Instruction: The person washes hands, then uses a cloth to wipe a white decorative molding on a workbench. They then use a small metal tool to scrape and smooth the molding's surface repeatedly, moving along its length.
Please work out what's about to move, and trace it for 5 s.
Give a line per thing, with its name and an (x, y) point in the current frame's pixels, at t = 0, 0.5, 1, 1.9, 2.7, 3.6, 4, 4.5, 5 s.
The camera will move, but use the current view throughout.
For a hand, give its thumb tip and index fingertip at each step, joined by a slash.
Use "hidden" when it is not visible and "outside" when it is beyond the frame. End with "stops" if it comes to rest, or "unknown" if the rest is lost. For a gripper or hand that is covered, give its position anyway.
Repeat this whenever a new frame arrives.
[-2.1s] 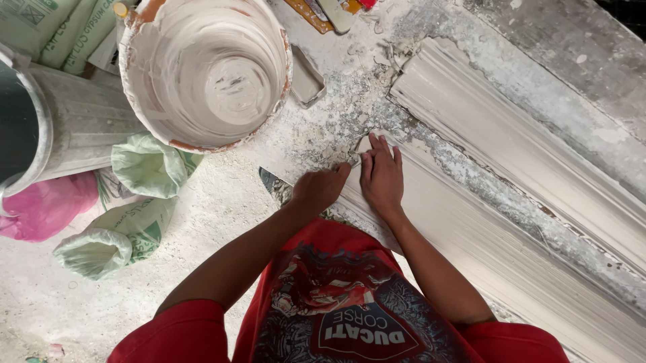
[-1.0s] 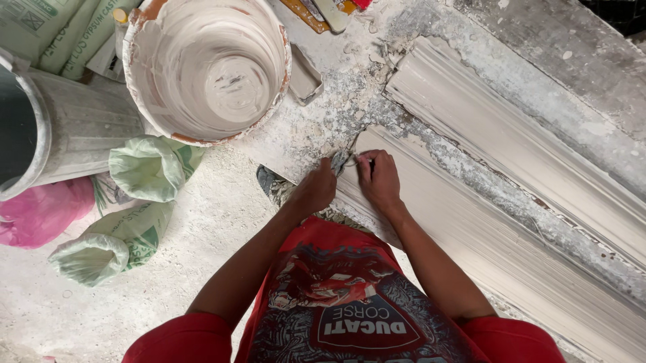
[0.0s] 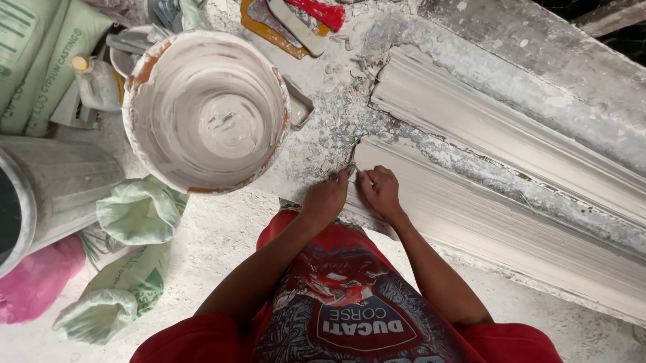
metal scraper with purple handle: (349, 169) (353, 168) (352, 169) (352, 168) (355, 162) (354, 161) (353, 161) (356, 156) (358, 151)
left hand: (339, 187)/(337, 179) (352, 185)/(348, 181) (342, 182)/(340, 175) (347, 172)/(343, 165) (356, 179)/(347, 172) (363, 181)/(355, 172) (349, 175)/(345, 162) (366, 185)/(358, 172) (356, 156)/(354, 153)
right hand: (361, 174)/(366, 182) (363, 172)/(367, 176) (366, 177)/(371, 178) (366, 179)/(370, 175) (365, 180)/(367, 173) (362, 183)/(372, 154) (367, 182)/(378, 152) (366, 185)/(376, 156) (371, 184)/(380, 155)

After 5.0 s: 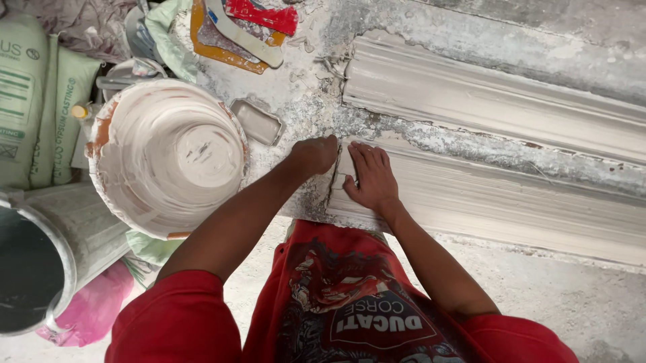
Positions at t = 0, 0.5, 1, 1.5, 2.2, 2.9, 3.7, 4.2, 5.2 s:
metal scraper with purple handle: (334, 144) (323, 146) (400, 172) (430, 161) (437, 160) (394, 149) (400, 176) (387, 159) (391, 150)
left hand: (333, 150)/(331, 146) (338, 150)/(334, 144) (393, 171)/(386, 166) (413, 172)/(409, 157) (416, 164)/(411, 162) (372, 161)/(367, 153) (411, 176)/(403, 164) (377, 171)/(370, 159) (380, 138)/(394, 140)
right hand: (349, 178)/(352, 147) (348, 177)/(353, 146) (417, 198)/(405, 162) (448, 171)/(433, 153) (452, 169)/(435, 152) (411, 159)/(397, 145) (413, 205)/(409, 175) (507, 212)/(528, 198) (508, 222)/(540, 219)

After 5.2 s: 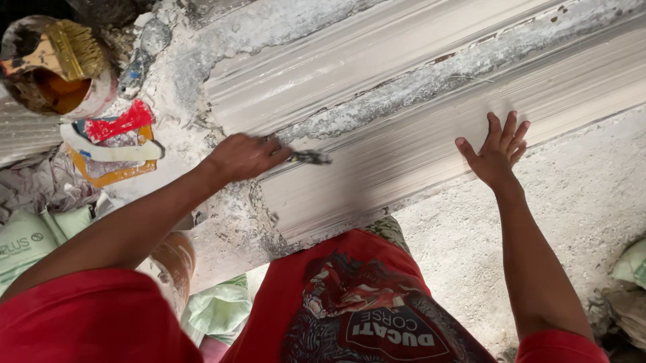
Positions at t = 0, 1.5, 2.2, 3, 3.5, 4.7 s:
metal scraper with purple handle: (293, 155) (529, 58) outside outside outside outside
left hand: (275, 153)/(289, 146) (507, 59)/(515, 51) (643, 11)/outside outside outside outside
right hand: (456, 142)/(494, 115) (582, 100)/(640, 62) outside outside outside outside

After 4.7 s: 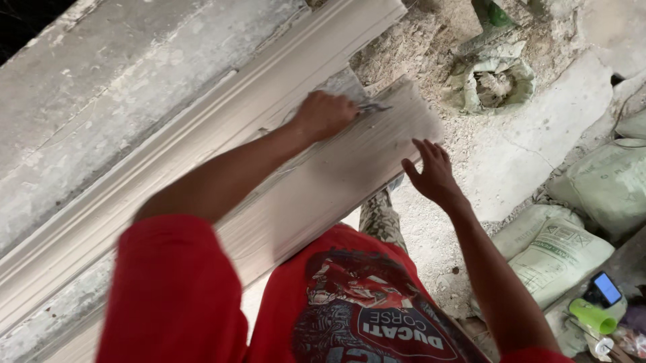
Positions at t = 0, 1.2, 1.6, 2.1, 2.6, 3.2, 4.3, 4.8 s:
metal scraper with purple handle: (359, 109) (374, 93) (403, 81) (451, 98) (484, 135) (448, 123) (441, 108) (444, 97)
left hand: (353, 113)/(345, 109) (354, 104)/(352, 97) (390, 82)/(380, 85) (456, 127)/(450, 119) (369, 126)/(359, 112) (364, 133)/(355, 117) (367, 136)/(357, 120) (368, 135)/(359, 120)
right hand: (405, 164)/(418, 139) (417, 132)/(433, 96) (422, 128)/(440, 93) (456, 110)/(443, 95) (496, 146)/(483, 135) (458, 129)/(450, 122) (452, 112)/(446, 111) (452, 104)/(445, 101)

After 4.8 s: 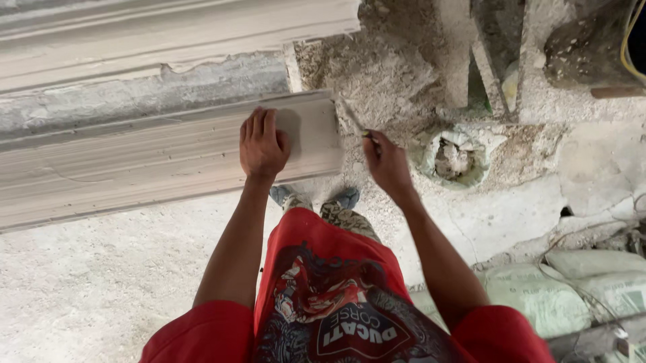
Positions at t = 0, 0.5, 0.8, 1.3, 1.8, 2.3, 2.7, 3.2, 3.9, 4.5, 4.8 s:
metal scraper with purple handle: (364, 132) (371, 122) (378, 124) (366, 190) (371, 199) (377, 196) (366, 182) (334, 127) (367, 129) (375, 146) (232, 198)
left hand: (277, 130)/(273, 110) (277, 131)/(275, 114) (277, 131)/(275, 117) (276, 129)/(274, 116) (274, 128)/(273, 115) (276, 128)/(274, 116) (276, 128)/(275, 115) (277, 128)/(274, 116) (283, 122)/(279, 109) (257, 140)/(259, 155) (154, 247)/(121, 244)
right hand: (366, 142)/(366, 137) (366, 131)/(369, 121) (376, 132)/(378, 122) (372, 199)/(372, 188) (369, 205)/(371, 194) (370, 195)/(372, 183) (368, 186)/(370, 175) (337, 137)/(338, 124) (368, 130)/(368, 133) (371, 152)/(372, 153) (228, 204)/(234, 199)

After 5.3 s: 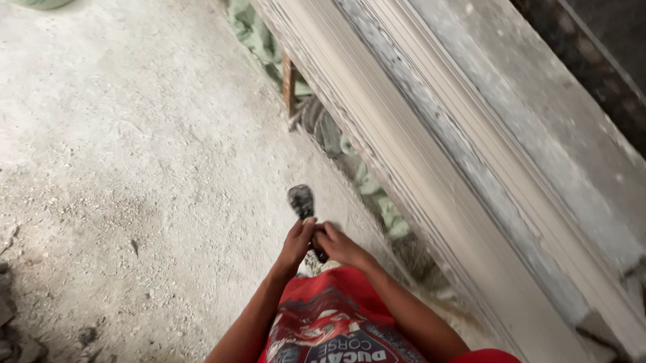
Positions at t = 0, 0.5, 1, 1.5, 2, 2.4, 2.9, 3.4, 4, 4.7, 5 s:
metal scraper with purple handle: (308, 220) (259, 144) (241, 90) (200, 26) outside outside outside outside outside outside outside
left hand: (311, 219)/(320, 223) (262, 137)/(268, 146) (244, 85)/(249, 98) (204, 21)/(209, 33) outside outside outside outside outside outside outside
right hand: (316, 232)/(314, 229) (340, 90)/(341, 88) (344, 28)/(349, 30) (322, 18)/(340, 25) outside outside outside outside outside outside outside

